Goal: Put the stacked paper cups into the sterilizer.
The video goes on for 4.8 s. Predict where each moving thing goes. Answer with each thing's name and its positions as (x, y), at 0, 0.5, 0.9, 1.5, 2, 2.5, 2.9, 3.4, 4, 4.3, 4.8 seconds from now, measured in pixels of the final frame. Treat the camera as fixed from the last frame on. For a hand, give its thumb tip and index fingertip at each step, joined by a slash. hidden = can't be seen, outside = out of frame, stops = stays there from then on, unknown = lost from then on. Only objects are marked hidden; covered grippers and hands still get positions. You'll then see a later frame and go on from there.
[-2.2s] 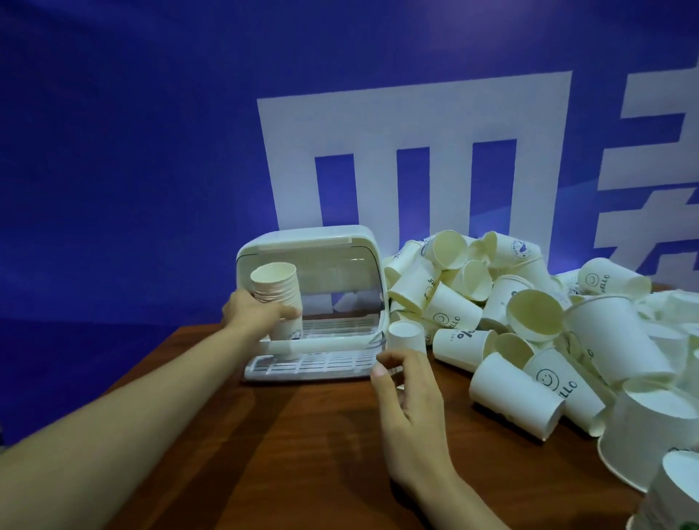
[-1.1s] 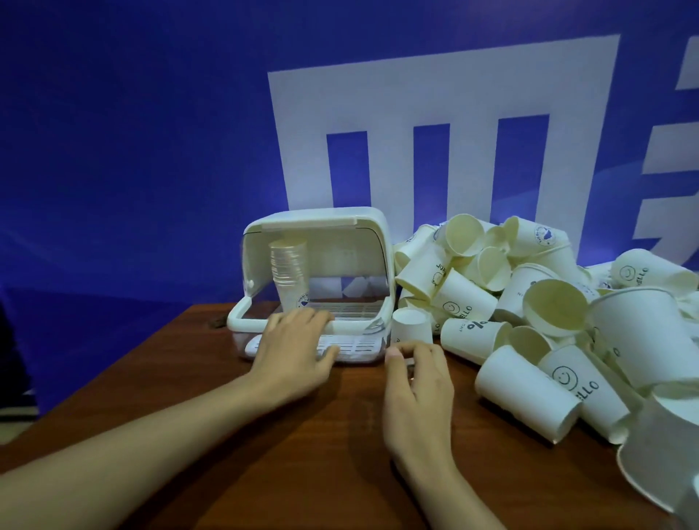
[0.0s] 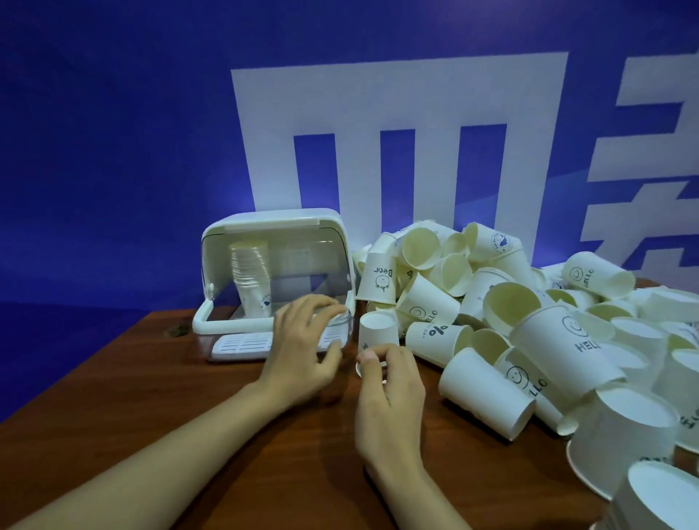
paper cup with cat drawing: (378, 335) (366, 338) (367, 357) (354, 375) (357, 389) (358, 383) (364, 383) (365, 391) (355, 392) (364, 390) (364, 389)
white paper cup: (486, 392) (486, 392) (486, 392) (439, 372) (363, 339) (360, 355) (364, 356) (364, 361) hidden hidden hidden
paper cup with percent sign: (438, 342) (438, 342) (438, 342) (438, 342) (438, 342) (438, 342) (434, 342) (389, 314) (359, 346) (371, 350) (371, 349)
left hand: (337, 341)/(342, 309) (356, 329)/(321, 319) (376, 400)/(362, 369) (376, 424)/(348, 364) (389, 425)/(368, 368) (375, 409)/(361, 359) (384, 410)/(364, 355) (385, 410)/(367, 357) (380, 414)/(369, 361) (383, 412)/(366, 359) (384, 410)/(364, 352)
right hand: (370, 354)/(357, 363) (387, 353)/(386, 354) (379, 350)/(384, 336) (430, 374)/(457, 327) (345, 351)/(381, 305) (370, 358)/(374, 356) (413, 358)/(413, 357) (412, 317)/(421, 300) (368, 340)/(365, 323) (431, 331)/(437, 327) (420, 343)/(476, 290)

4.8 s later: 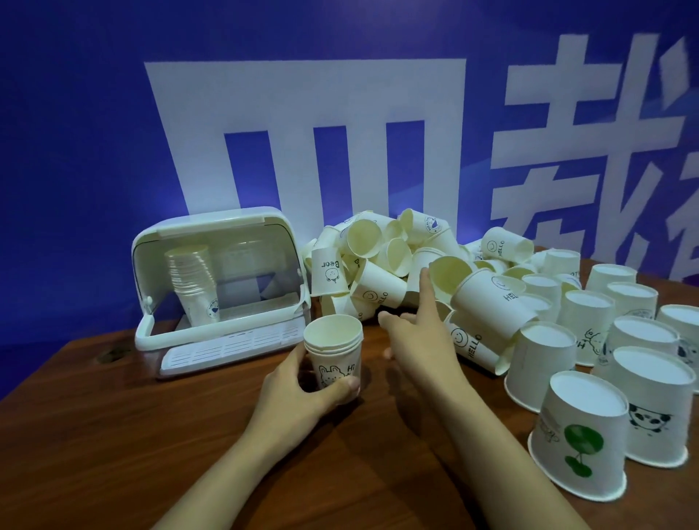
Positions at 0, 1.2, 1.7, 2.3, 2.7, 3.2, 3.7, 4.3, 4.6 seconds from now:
paper cup with cat drawing: (335, 367) (338, 371) (360, 384) (372, 397) (442, 434) (443, 439) (441, 439) (443, 442) (444, 444)
paper cup with HELLO smiley: (493, 304) (490, 290) (348, 290) (377, 347) (441, 374) (442, 376) hidden hidden hidden
paper cup with green leaf print: (581, 434) (581, 434) (581, 434) (581, 434) (556, 411) (511, 321) (441, 366) (438, 371) (435, 371)
left hand: (359, 379)/(329, 336) (361, 380)/(329, 336) (379, 401)/(359, 354) (395, 418)/(382, 353) (459, 451)/(433, 376) (464, 466)/(441, 381) (458, 461)/(442, 381) (460, 437)/(443, 373) (459, 441)/(441, 380)
right hand: (381, 315)/(421, 262) (490, 303)/(510, 270) (349, 294)/(376, 239) (376, 372)/(382, 339) (496, 417)/(524, 328) (497, 355)/(554, 331) (474, 358)/(496, 294) (549, 376)/(543, 337) (587, 395)/(681, 340)

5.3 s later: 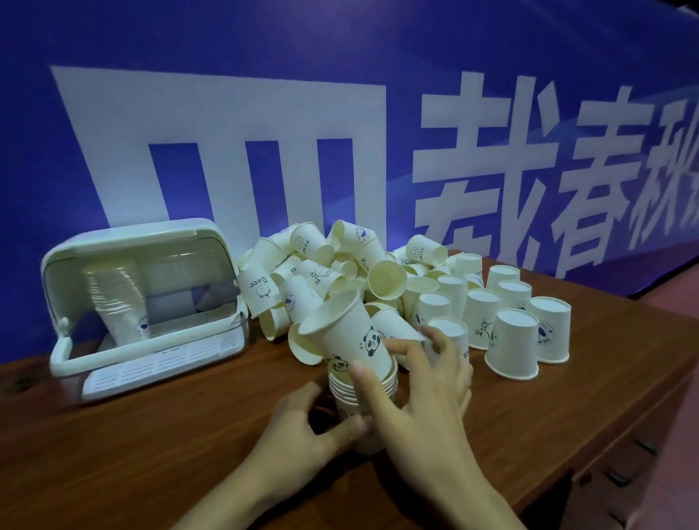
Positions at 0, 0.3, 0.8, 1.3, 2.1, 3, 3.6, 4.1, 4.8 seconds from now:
paper cup with cat drawing: (360, 424) (359, 426) (355, 419) (360, 418) (360, 420) (352, 417) (306, 389) (291, 382) (274, 376)
paper cup with panda print: (347, 335) (346, 353) (339, 362) (354, 357) (353, 358) hidden hidden hidden hidden
paper cup with HELLO smiley: (448, 339) (448, 339) (448, 339) (454, 345) (379, 295) (347, 352) (302, 332) hidden hidden
paper cup with HELLO smiley: (398, 331) (398, 331) (398, 331) (398, 331) (398, 331) (398, 331) (364, 312) (271, 307) (262, 325)
left hand: (375, 415)/(361, 381) (369, 412)/(363, 375) (365, 411)/(354, 364) (370, 414)/(357, 362) (367, 411)/(358, 361) (365, 407)/(354, 359) (324, 378)/(304, 351) (306, 367)/(283, 346) (289, 361)/(265, 349)
right hand: (355, 374)/(374, 349) (361, 354)/(377, 292) (349, 369)/(342, 320) (440, 383)/(426, 318) (377, 329)/(409, 301) (369, 346)/(346, 326) (352, 314)/(367, 337) (290, 318)/(296, 302) (341, 343)/(317, 293)

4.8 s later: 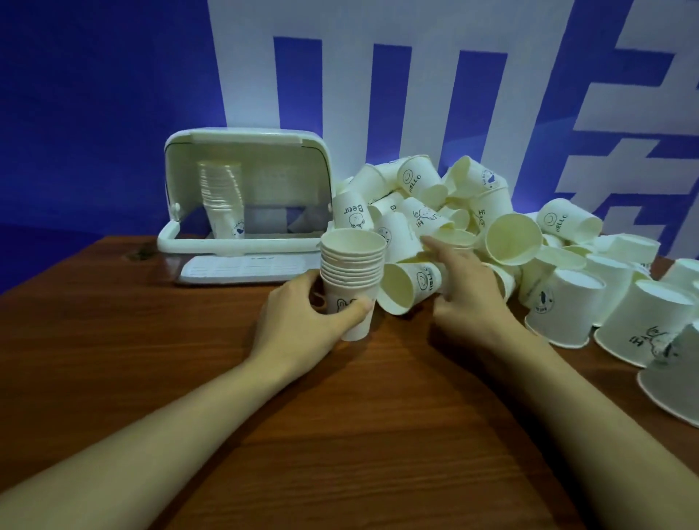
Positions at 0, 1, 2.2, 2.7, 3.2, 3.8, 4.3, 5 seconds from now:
paper cup with cat drawing: (351, 310) (382, 328) (336, 305) (336, 305) (376, 323) (348, 309) (308, 288) (308, 292)
paper cup with blue logo: (399, 236) (413, 206) (337, 237) (337, 236) (380, 249) hidden hidden hidden
paper cup with smiley print: (410, 285) hidden (391, 284) (408, 245) (453, 173) (351, 229) (306, 209) (307, 216)
left hand: (371, 298)/(347, 279) (390, 327)/(384, 292) (353, 298)/(334, 287) (352, 298)/(334, 283) (393, 319)/(379, 290) (370, 299)/(344, 283) (330, 275)/(304, 264) (325, 283)/(299, 265)
right hand: (434, 299)/(418, 235) (405, 223)/(422, 206) (398, 295)/(389, 290) (392, 272)/(421, 241) (436, 199)/(509, 154) (412, 258)/(409, 242) (354, 242)/(350, 229) (382, 224)/(364, 220)

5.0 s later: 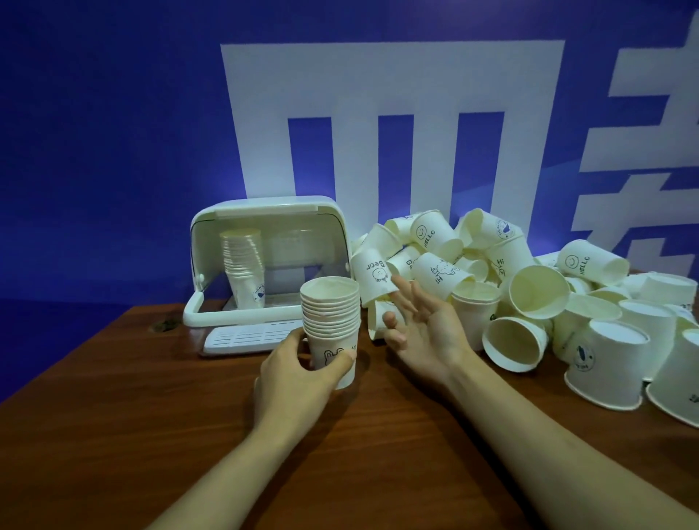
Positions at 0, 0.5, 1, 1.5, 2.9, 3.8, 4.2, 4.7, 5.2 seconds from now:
paper cup with cat drawing: (333, 360) (339, 359) (344, 361) (339, 364) (354, 364) stops
paper cup with Bear print: (374, 274) (356, 247) (342, 279) (333, 289) hidden hidden hidden hidden hidden
white paper cup with small print: (383, 319) (383, 319) (383, 319) (383, 319) (357, 265) (349, 284) (354, 283) (354, 282) (348, 282)
paper cup with Hi drawing: (440, 275) (440, 275) (440, 275) (440, 275) (440, 275) (440, 275) (440, 275) (420, 257) (377, 233)
left hand: (350, 349)/(322, 332) (357, 347)/(330, 325) (365, 350)/(340, 326) (363, 351)/(338, 328) (371, 355)/(348, 324) (370, 355)/(352, 329) (370, 355)/(348, 325) (374, 356)/(348, 322) (375, 359)/(354, 333)
right hand: (403, 284)/(384, 279) (391, 251)/(396, 236) (390, 262)/(376, 235) (349, 308)/(344, 271) (371, 267)/(394, 225) (367, 275)/(360, 258) (410, 302)/(430, 292) (417, 273)/(421, 263) (405, 232)/(396, 225)

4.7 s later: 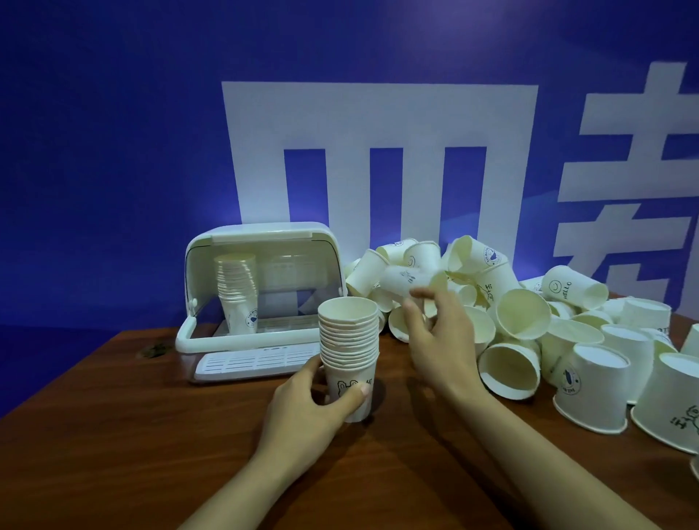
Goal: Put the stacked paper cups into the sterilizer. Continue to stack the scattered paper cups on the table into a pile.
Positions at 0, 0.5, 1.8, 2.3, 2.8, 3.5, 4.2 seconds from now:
paper cup with cat drawing: (349, 392) (350, 392) (294, 324) (292, 311) (279, 312) stops
paper cup with Hi drawing: (411, 284) (370, 264) (280, 283) (286, 267) (274, 261) stops
paper cup with HELLO smiley: (402, 323) (402, 323) (402, 323) (402, 323) (402, 323) (409, 347) (317, 387)
double-rimmed paper cup with percent sign: (477, 329) (477, 329) (477, 329) (477, 329) (477, 329) (436, 371) (399, 354)
left hand: (368, 383)/(341, 348) (368, 386)/(347, 360) (320, 339)/(282, 317) (307, 327)/(280, 322) (275, 316)/(263, 320) (392, 372)/(389, 337) (298, 380)/(303, 376)
right hand: (408, 300)/(411, 289) (397, 262)/(389, 256) (399, 326)/(384, 314) (366, 356)/(355, 367) (349, 368)/(346, 382) (438, 313)/(422, 336) (415, 342)/(431, 353)

